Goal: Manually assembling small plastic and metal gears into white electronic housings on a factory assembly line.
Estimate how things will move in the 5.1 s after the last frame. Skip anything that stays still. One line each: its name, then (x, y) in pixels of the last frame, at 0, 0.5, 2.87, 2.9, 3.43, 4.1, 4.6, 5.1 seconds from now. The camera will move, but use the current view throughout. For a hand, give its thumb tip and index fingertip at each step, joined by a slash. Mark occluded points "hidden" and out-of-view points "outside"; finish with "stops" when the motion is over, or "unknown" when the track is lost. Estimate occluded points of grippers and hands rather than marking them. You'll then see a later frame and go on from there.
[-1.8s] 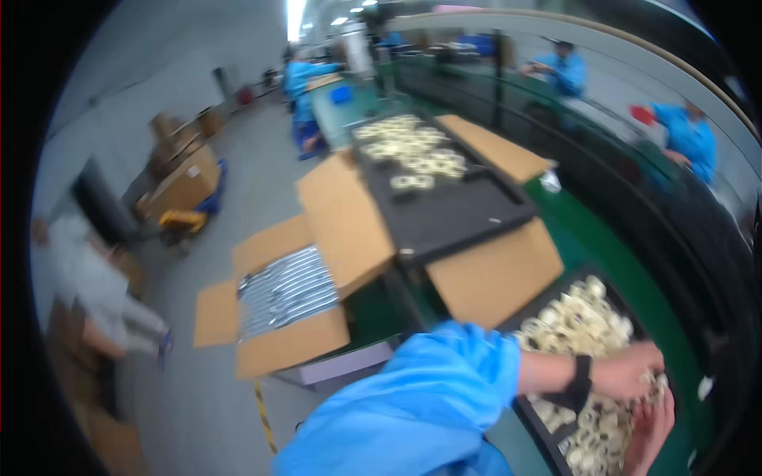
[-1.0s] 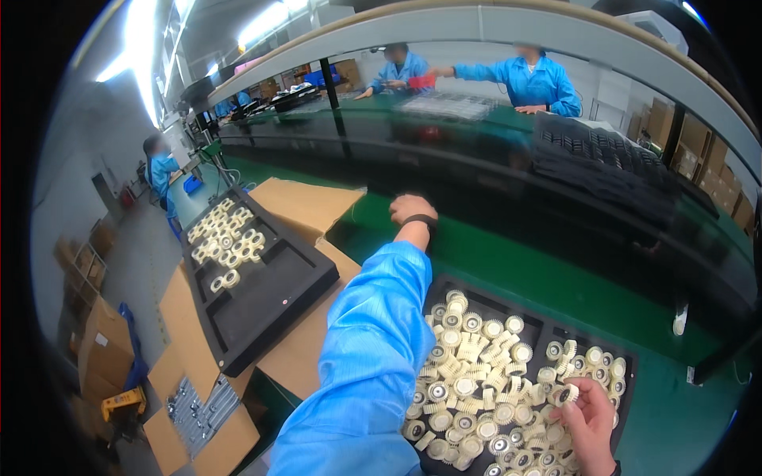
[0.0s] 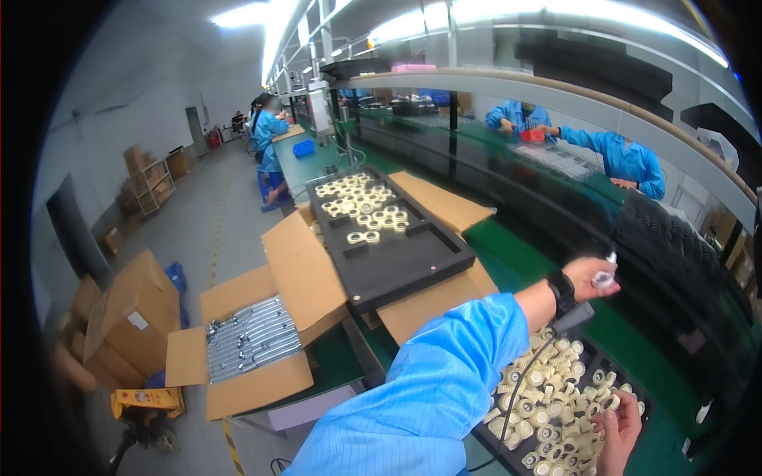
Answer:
white housing with wire: (605, 277) (593, 383) (650, 336) stops
cream plastic gear: (611, 403) (614, 391) (642, 334) stops
left hand: (610, 264)/(610, 268) (594, 364)/(604, 382) (596, 293)/(592, 289) (603, 294)/(599, 291) (604, 416)/(608, 410) (607, 380)/(613, 374) (610, 377)/(612, 375) (613, 390)/(612, 391)
right hand: (606, 413)/(615, 392) (606, 408)/(616, 384) (570, 422)/(573, 404) (572, 422)/(575, 404) (584, 424)/(586, 401) (617, 407)/(627, 386) (608, 412)/(619, 392) (613, 412)/(627, 389)

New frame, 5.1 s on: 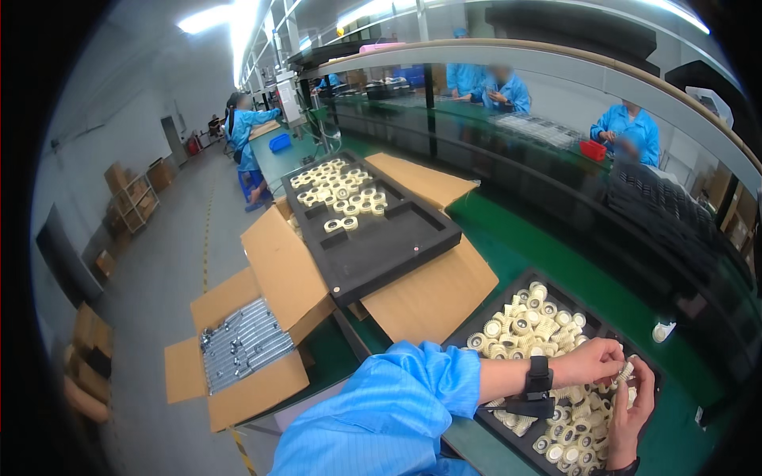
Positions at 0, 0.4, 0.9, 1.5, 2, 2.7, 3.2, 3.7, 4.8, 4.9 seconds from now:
cream plastic gear: (625, 371) (622, 375) (616, 377) (616, 380) (616, 384) (618, 369) (618, 379) stops
left hand: (620, 365)/(619, 365) (626, 365)/(623, 367) (626, 369)/(622, 365) (625, 368)/(619, 366) (625, 372)/(620, 370) (611, 340)/(611, 339) (620, 370)/(618, 367) stops

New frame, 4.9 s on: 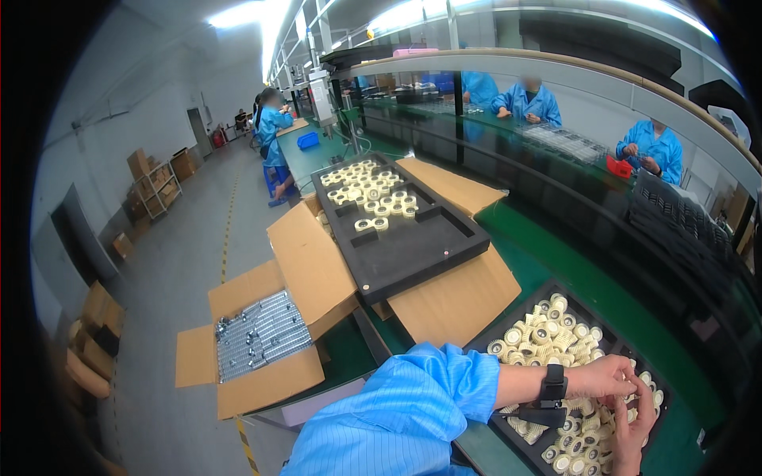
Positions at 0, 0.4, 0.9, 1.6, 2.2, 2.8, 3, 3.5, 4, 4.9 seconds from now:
cream plastic gear: (629, 395) (631, 392) (643, 384) (638, 383) (635, 385) (627, 388) stops
right hand: (619, 400)/(633, 380) (623, 398)/(635, 378) (637, 390)/(648, 373) (634, 392)/(647, 373) (629, 397)/(641, 377) (621, 399)/(637, 377) stops

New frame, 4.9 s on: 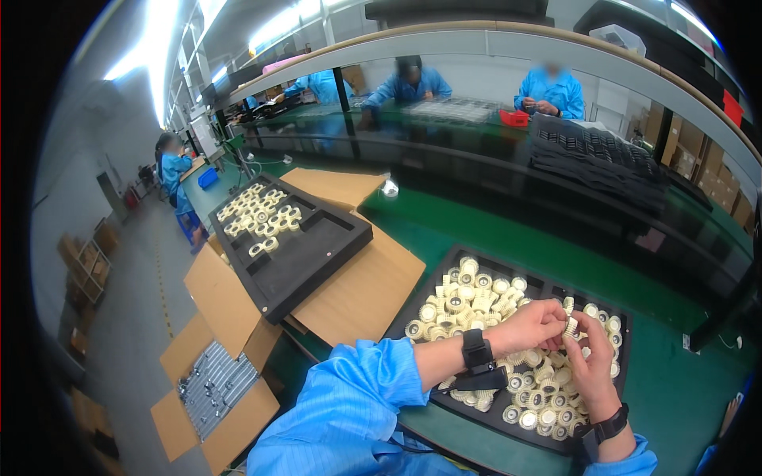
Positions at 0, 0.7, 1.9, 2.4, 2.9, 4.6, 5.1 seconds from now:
cream plastic gear: (570, 326) (570, 326) (574, 326) (575, 324) (573, 328) (573, 327) (563, 344)
white housing with wire: (391, 188) (391, 188) (391, 188) (465, 215) (484, 201) (571, 315) (570, 322)
right hand: (568, 340)/(575, 316) (567, 340)/(575, 316) (570, 339)/(579, 314) (567, 341)/(577, 316) (568, 343)/(577, 319) (572, 341)/(574, 317) (560, 356)/(568, 334)

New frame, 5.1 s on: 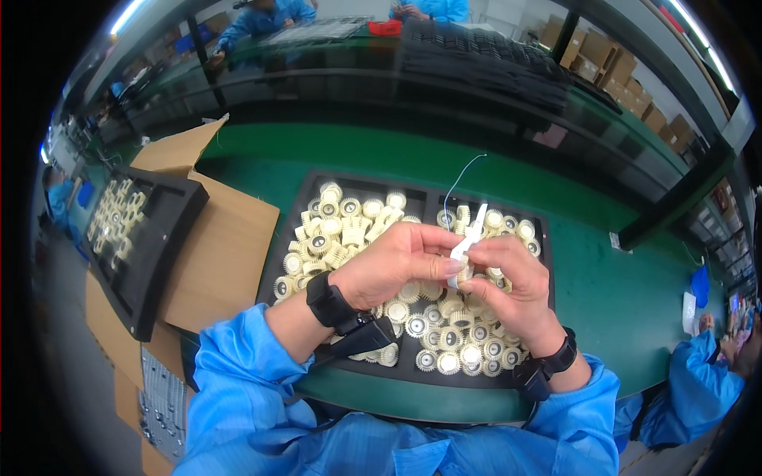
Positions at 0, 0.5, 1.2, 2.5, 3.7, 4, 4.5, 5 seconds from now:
cream plastic gear: (464, 273) (483, 168) (422, 152) (602, 207) stops
white housing with wire: (464, 249) (464, 146) (420, 143) (599, 200) stops
cream plastic gear: hidden hidden hidden (491, 264) (492, 246) (482, 247) (507, 246) (498, 246)
white housing with wire: (165, 128) (165, 128) (165, 128) (165, 128) (309, 120) (327, 110) (370, 90) (474, 249)
left hand: (456, 263)/(469, 247) (422, 148)/(444, 140) (421, 146)/(414, 141) (470, 243)/(478, 233) (312, 128)/(287, 127) (338, 123)/(317, 123) (364, 105)/(363, 98) (459, 264)/(458, 229)
right hand: (465, 284)/(469, 256) (480, 258)/(474, 241) (474, 271)/(479, 247) (465, 268)/(474, 235) (474, 266)/(483, 235) (467, 267)/(475, 238) (469, 262)/(476, 233) (479, 259)/(475, 220)

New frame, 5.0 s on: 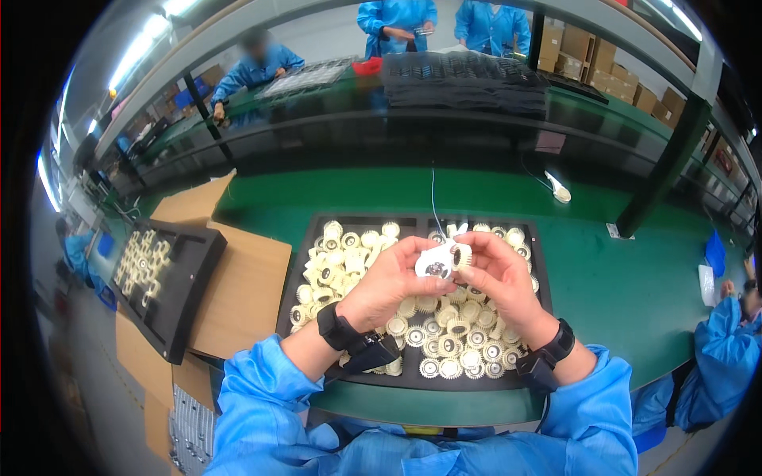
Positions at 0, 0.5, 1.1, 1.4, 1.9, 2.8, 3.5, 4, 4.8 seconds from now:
cream plastic gear: (461, 256) (442, 262) (440, 270) (437, 274) (431, 293) (395, 166) (430, 170) stops
white housing with wire: (436, 261) (417, 268) (418, 269) (418, 273) (419, 281) (409, 156) (428, 177) stops
cream plastic gear: hidden hidden hidden hidden hidden (456, 297) (460, 278) (459, 270) (459, 264)
white housing with wire: (222, 167) (222, 167) (222, 167) (222, 167) (222, 167) (222, 167) (285, 152) (323, 146) (412, 254)
left hand: (446, 278)/(444, 248) (423, 257)/(446, 246) (429, 260)/(446, 249) (435, 269)/(440, 265) (435, 286)/(438, 277) (413, 151)/(412, 155) (323, 167)/(304, 172) (327, 157)/(320, 157) (422, 244)/(445, 249)
right hand: (463, 272)/(456, 237) (464, 278)/(458, 243) (461, 285)/(457, 255) (458, 290)/(454, 262) (452, 309)/(452, 284) (461, 303)/(457, 284) (460, 291)/(458, 263) (459, 284)/(457, 254) (464, 276)/(456, 245)

